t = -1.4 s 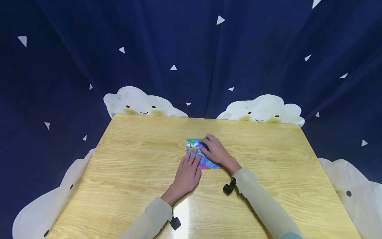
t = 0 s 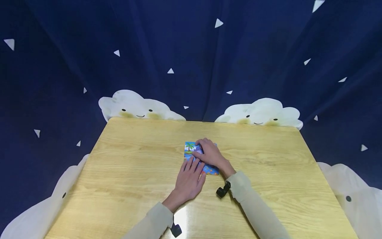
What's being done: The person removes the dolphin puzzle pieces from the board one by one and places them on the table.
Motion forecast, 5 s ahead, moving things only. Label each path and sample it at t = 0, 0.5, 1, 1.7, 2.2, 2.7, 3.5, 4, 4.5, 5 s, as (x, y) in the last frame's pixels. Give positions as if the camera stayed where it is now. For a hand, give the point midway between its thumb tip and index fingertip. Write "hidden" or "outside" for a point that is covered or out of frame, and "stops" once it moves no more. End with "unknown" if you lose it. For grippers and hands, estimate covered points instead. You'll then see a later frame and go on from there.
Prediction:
palm tree puzzle piece: (190, 147) (190, 147) (190, 147) (190, 146) (190, 147) (190, 146) (190, 145) (191, 145) (194, 143) (198, 142)
right hand: (196, 148) (195, 148) (196, 148) (196, 148) (195, 147) (196, 144) (195, 144) (196, 144) (198, 142) (202, 142)

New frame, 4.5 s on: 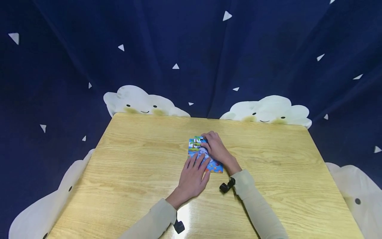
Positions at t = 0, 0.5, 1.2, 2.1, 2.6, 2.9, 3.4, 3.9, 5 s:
palm tree puzzle piece: (199, 140) (203, 139) (204, 144) (223, 139) (231, 138) (234, 137) stops
right hand: (202, 139) (207, 139) (209, 146) (226, 141) (235, 138) (238, 138) (238, 136) (238, 136) (213, 147)

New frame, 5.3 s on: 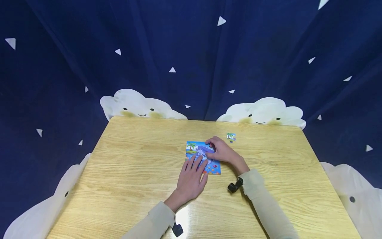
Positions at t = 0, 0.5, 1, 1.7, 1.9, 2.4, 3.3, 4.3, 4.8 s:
puzzle piece with purple dolphin head: (203, 146) (203, 146) (203, 146) (203, 146) (203, 145) (203, 146) (205, 146) (212, 145) (222, 142)
right hand: (207, 149) (205, 148) (206, 148) (206, 148) (206, 149) (208, 151) (209, 150) (216, 146) (226, 143)

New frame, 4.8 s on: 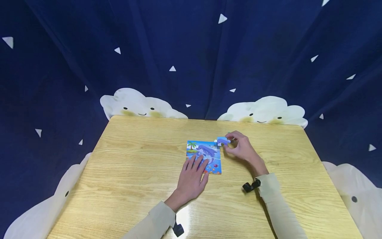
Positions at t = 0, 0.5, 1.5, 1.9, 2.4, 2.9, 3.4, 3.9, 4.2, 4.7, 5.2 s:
puzzle piece with purple dolphin head: (223, 141) (236, 138) (246, 137) stops
right hand: (227, 142) (240, 139) (250, 138) (249, 139) (249, 139) (250, 138) (232, 143) (219, 148) stops

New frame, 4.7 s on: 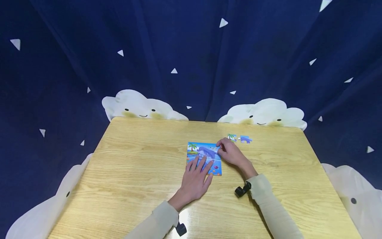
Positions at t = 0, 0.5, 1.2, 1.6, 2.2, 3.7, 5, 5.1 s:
blue sky corner puzzle piece: (214, 148) (214, 148) (213, 148) (214, 148) (213, 148) (212, 145) (228, 148) (230, 148)
right hand: (219, 148) (220, 147) (218, 147) (219, 146) (216, 151) (213, 146) (232, 149) (235, 149)

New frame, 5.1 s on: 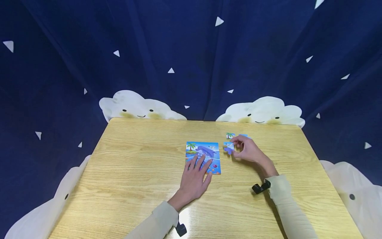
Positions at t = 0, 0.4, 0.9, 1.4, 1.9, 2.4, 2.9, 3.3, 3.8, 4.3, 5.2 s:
blue sky corner puzzle piece: (229, 147) (241, 142) (252, 139) (255, 138) stops
right hand: (233, 148) (245, 143) (256, 140) (259, 139) (260, 140) (259, 139) (240, 141) (216, 147) (204, 152) (199, 155) (198, 156)

